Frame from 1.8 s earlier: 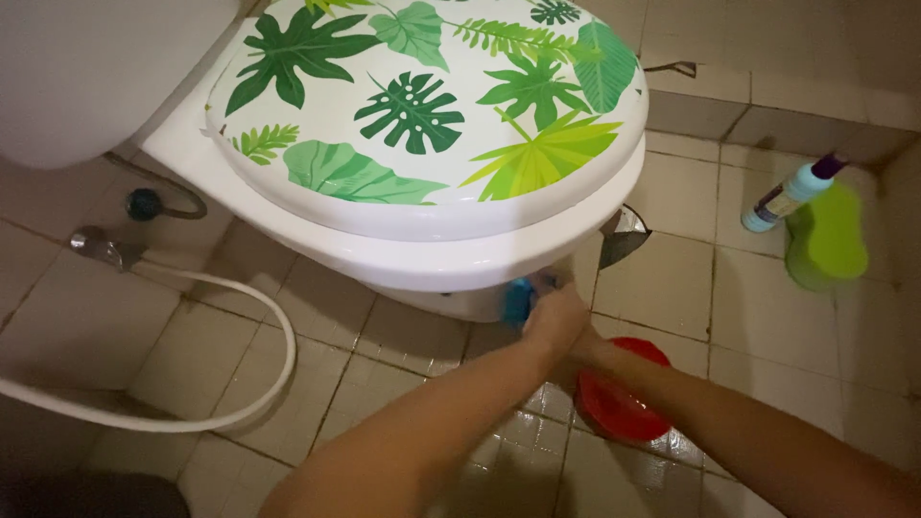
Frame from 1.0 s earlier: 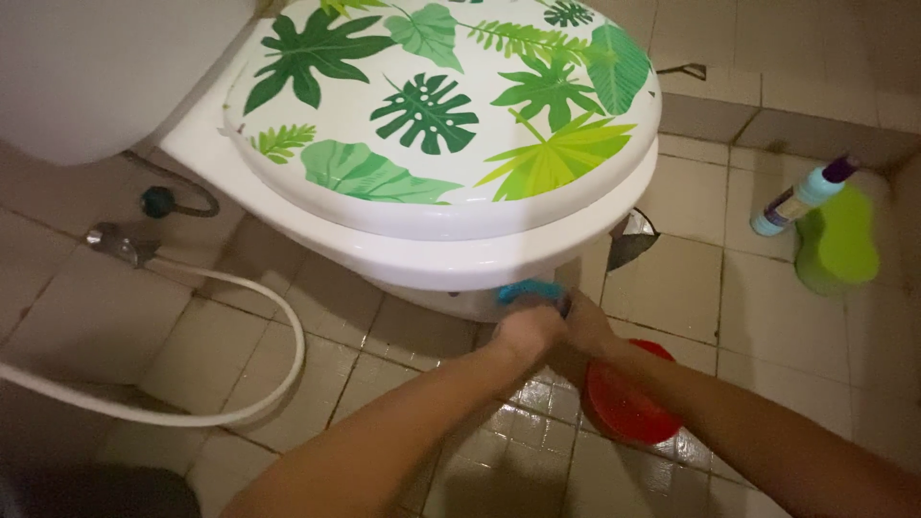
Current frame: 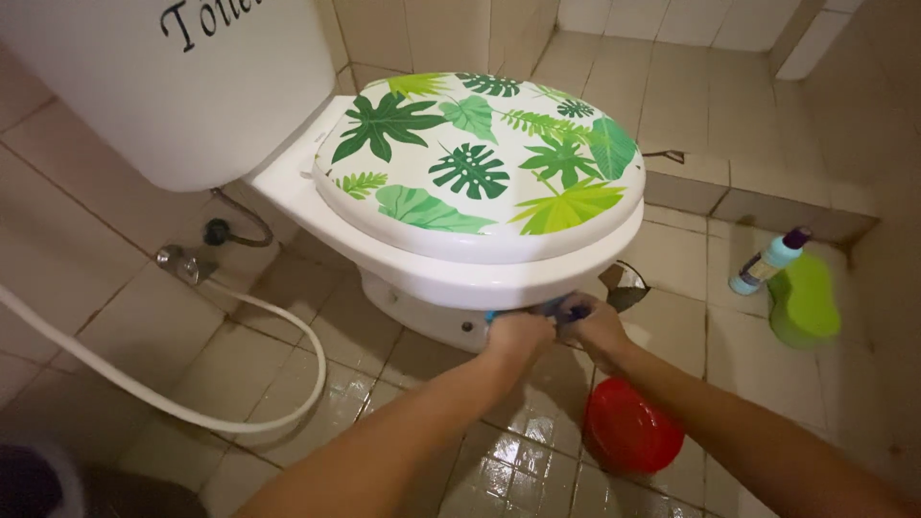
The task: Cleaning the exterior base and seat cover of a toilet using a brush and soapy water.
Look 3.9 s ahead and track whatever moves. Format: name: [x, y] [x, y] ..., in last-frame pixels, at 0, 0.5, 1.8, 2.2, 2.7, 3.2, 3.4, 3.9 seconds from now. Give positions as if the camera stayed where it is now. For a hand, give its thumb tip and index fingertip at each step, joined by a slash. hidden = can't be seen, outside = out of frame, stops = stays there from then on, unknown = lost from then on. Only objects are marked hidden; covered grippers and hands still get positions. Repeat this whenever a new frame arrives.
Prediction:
blue scrub brush: [535, 312] [536, 322] [578, 300] [576, 306] [569, 317] [542, 333] [533, 336] [600, 292]
left hand: [525, 343]/[519, 344] [527, 350]/[520, 343] [569, 357]/[594, 320] [577, 364]/[587, 337] [559, 356]/[569, 340] [545, 373]/[556, 351] [554, 372]/[555, 359] [607, 348]/[608, 332]
right hand: [557, 329]/[562, 310] [567, 332]/[566, 322] [584, 346]/[572, 334] [575, 328]/[573, 324] [575, 356]/[566, 342] [553, 357]/[550, 345] [551, 350]/[548, 342] [629, 296]/[608, 297]

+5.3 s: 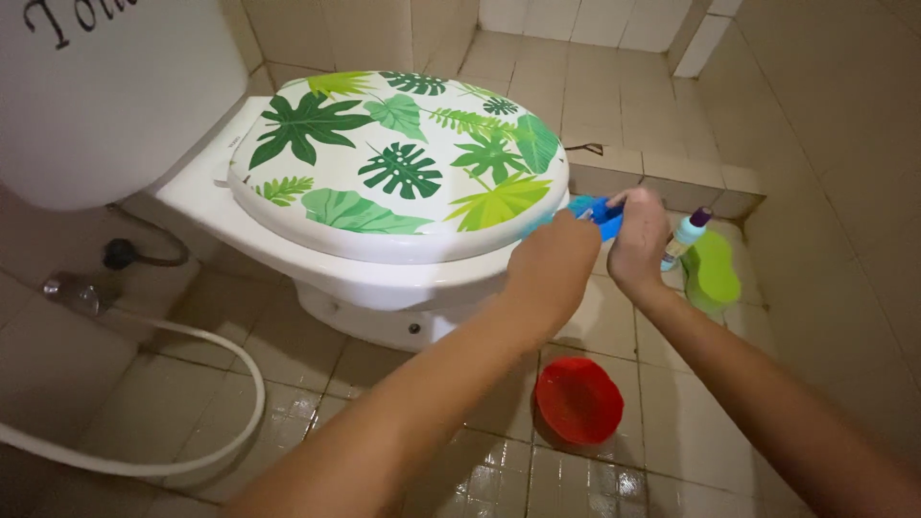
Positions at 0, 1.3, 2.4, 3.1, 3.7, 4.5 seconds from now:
blue scrub brush: [587, 219] [575, 266] [579, 380] [610, 372] [552, 303] [495, 325]
left hand: [577, 253]/[582, 248] [587, 286]/[584, 285] [560, 391]/[568, 378] [584, 381]/[583, 363] [535, 321]/[538, 316] [500, 356]/[494, 344]
right hand: [638, 196]/[619, 207] [612, 304]/[610, 289] [596, 397]/[604, 387] [612, 367]/[624, 351] [582, 335]/[588, 320] [516, 368]/[517, 362]

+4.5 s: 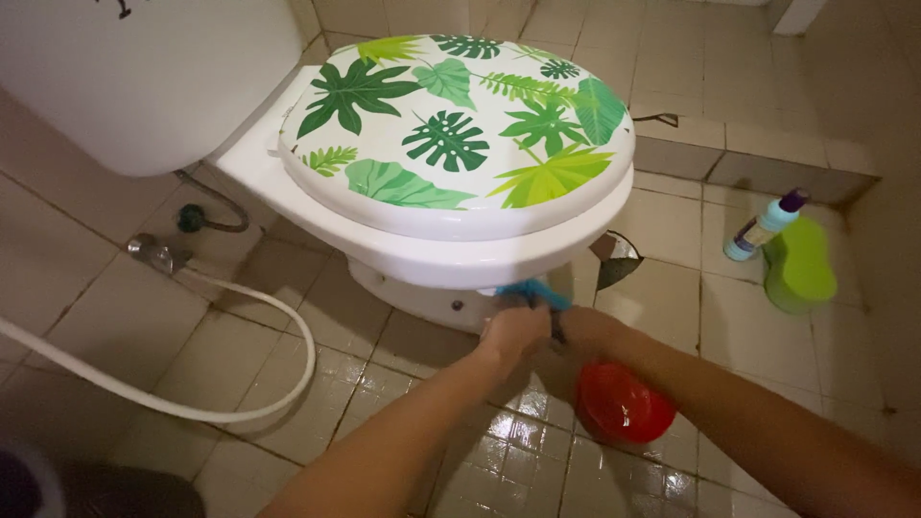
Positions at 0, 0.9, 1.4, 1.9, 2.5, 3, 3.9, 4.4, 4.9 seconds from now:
blue scrub brush: [534, 299] [524, 295] [540, 295] hidden hidden hidden [544, 298] [590, 263] [655, 212]
left hand: [537, 331]/[532, 318] [542, 329]/[538, 322] [551, 326]/[546, 324] [548, 318]/[547, 318] [564, 298]/[558, 280] [564, 297]/[558, 286] [590, 365]/[582, 298] [624, 358]/[617, 295] [626, 260]/[620, 232]
right hand: [553, 345]/[554, 340] [538, 352]/[528, 344] [545, 336]/[540, 321] [544, 323]/[536, 305] [544, 319]/[538, 290] [549, 316]/[542, 289] [587, 327]/[580, 303] [605, 320]/[606, 289] [712, 186]/[731, 185]

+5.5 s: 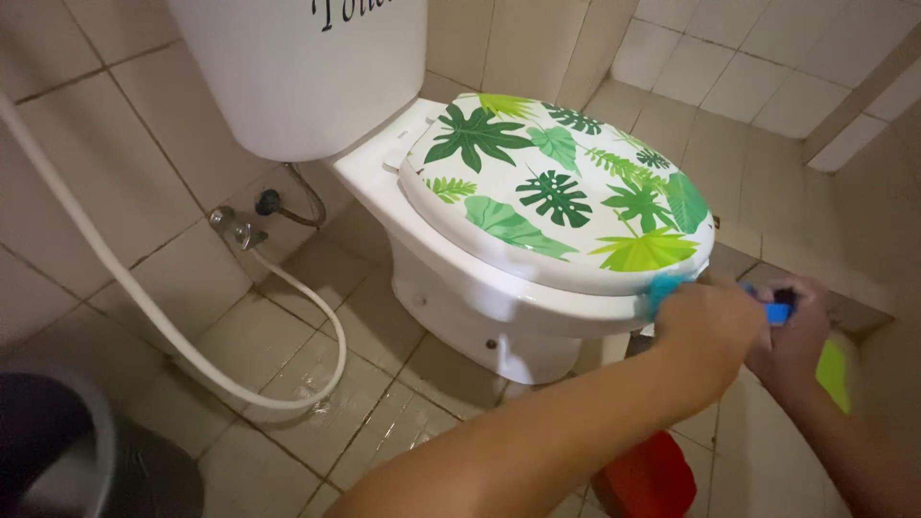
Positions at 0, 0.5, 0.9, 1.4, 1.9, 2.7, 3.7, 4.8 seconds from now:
blue scrub brush: [705, 299] [728, 259] [685, 242] [636, 201] [642, 204] [656, 214] [687, 219] [704, 234]
left hand: [727, 336]/[719, 311] [720, 270]/[714, 261] [644, 246]/[652, 223] [599, 194]/[609, 173] [598, 198]/[610, 178] [610, 216]/[622, 193] [641, 223]/[649, 202] [667, 246]/[672, 226]
right hand: [746, 294]/[777, 292] [781, 264]/[786, 259] [730, 227]/[732, 210] [678, 188]/[665, 170] [691, 196]/[668, 173] [702, 211]/[678, 184] [735, 208]/[707, 192] [745, 222]/[723, 204]

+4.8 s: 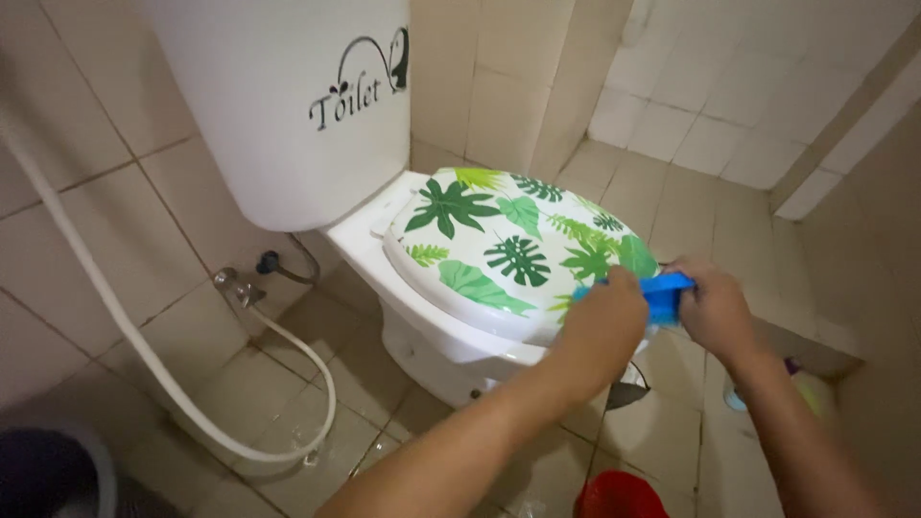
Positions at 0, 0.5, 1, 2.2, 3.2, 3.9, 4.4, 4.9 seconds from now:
blue scrub brush: [651, 298] [634, 286] [607, 282] [582, 263] [565, 262] [614, 270] [625, 276] [630, 279]
left hand: [616, 310]/[619, 293] [589, 289]/[593, 271] [566, 277]/[573, 265] [545, 259]/[549, 253] [528, 256]/[531, 249] [577, 267]/[579, 259] [589, 277]/[592, 266] [596, 285]/[599, 278]
right hand: [687, 285]/[668, 270] [668, 274]/[648, 257] [643, 276]/[623, 248] [617, 257]/[600, 233] [599, 257]/[586, 233] [649, 266]/[634, 235] [654, 273]/[642, 245] [661, 276]/[651, 251]

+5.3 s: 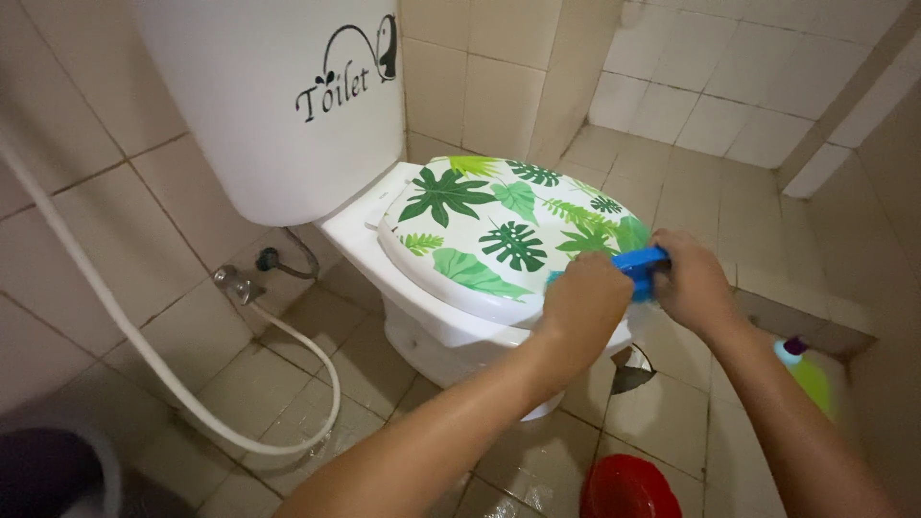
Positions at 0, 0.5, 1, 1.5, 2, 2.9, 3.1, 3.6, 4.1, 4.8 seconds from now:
blue scrub brush: [629, 273] [653, 284] [665, 291] [662, 288] [615, 266] [592, 273] [581, 269] [554, 242] [570, 229] [584, 244]
left hand: [599, 295]/[600, 290] [616, 311]/[617, 289] [639, 311]/[634, 298] [640, 300]/[630, 287] [598, 262]/[599, 243] [573, 268]/[573, 255] [562, 266]/[563, 248] [534, 243]/[532, 224] [541, 220]/[547, 202] [554, 220]/[561, 215]
right hand: [663, 270]/[653, 248] [682, 278]/[671, 257] [694, 291]/[683, 273] [691, 282]/[678, 265] [653, 262]/[644, 240] [633, 264]/[617, 243] [623, 265]/[609, 245] [593, 237]/[576, 216] [605, 240]/[598, 210] [613, 264]/[613, 229]

